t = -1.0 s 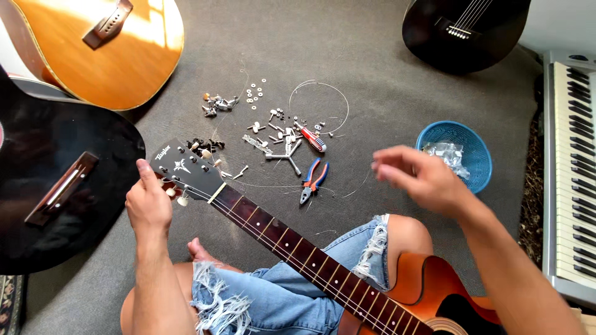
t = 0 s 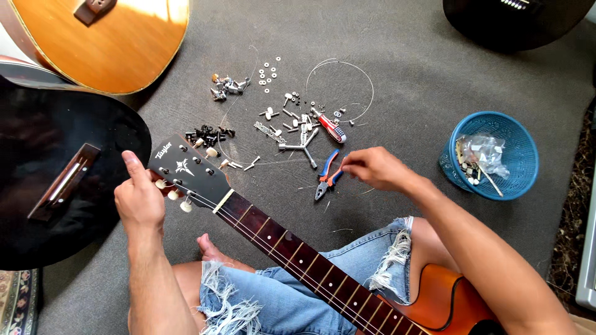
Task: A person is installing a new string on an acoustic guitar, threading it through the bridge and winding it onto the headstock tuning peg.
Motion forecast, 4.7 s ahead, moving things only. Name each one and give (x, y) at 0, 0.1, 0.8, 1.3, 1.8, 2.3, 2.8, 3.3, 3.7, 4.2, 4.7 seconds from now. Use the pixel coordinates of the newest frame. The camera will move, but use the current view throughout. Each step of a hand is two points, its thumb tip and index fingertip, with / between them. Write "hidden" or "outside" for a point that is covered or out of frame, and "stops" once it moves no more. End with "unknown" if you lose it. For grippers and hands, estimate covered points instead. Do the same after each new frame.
orange sunburst acoustic guitar: (345, 291) (344, 293) (358, 298) stops
long thin guitar string: (284, 162) (287, 160) (347, 120) (350, 122) (315, 225) (304, 239) (323, 212) (402, 196) (454, 123) (425, 115) (406, 112)
left hand: (128, 152)/(173, 186) (127, 152)/(172, 187) (148, 161)/(177, 188) (168, 163)/(168, 155) (282, 199)/(280, 179) (257, 185)/(256, 176) (245, 180)/(239, 173) (241, 183)/(238, 177) (247, 183)/(241, 173) (247, 185)/(242, 172) (241, 180)/(239, 175)
right hand: (346, 170)/(342, 173) (351, 163)/(345, 164) (391, 172)/(383, 167) (391, 174)/(382, 167) (341, 234)/(333, 233) (348, 295)/(340, 288) (407, 239)/(394, 240) (572, 159)/(563, 162) (501, 174)/(485, 173) (455, 193)/(445, 189) (458, 183)/(450, 175)

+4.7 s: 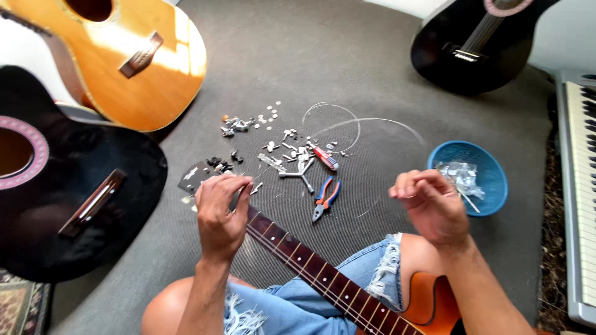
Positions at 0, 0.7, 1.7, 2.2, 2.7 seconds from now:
orange sunburst acoustic guitar: (346, 293) (346, 293) (359, 303) (331, 294) (292, 312)
left hand: (251, 186)/(250, 181) (190, 193)/(179, 205) (226, 202)/(248, 186) (212, 206)/(235, 201) (73, 222)/(102, 215)
right hand: (420, 185)/(412, 179) (595, 189)/(586, 186) unknown

